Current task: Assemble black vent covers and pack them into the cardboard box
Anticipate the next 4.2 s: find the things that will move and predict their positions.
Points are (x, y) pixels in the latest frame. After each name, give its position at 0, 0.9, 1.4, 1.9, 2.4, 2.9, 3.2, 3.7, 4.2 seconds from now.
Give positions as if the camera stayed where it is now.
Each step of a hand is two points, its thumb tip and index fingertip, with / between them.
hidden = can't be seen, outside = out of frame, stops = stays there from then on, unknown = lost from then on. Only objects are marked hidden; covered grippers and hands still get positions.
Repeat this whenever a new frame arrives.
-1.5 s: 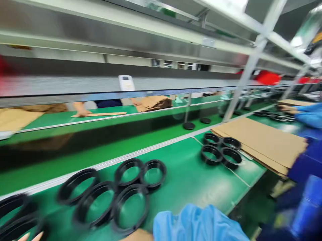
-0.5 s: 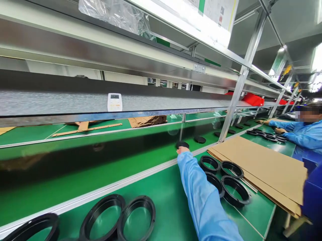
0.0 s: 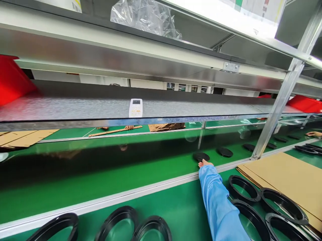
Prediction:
round black louvered vent cover: (201, 157) outside outside outside outside outside outside outside outside
right hand: (202, 156)/(200, 159) outside outside outside outside outside outside outside outside

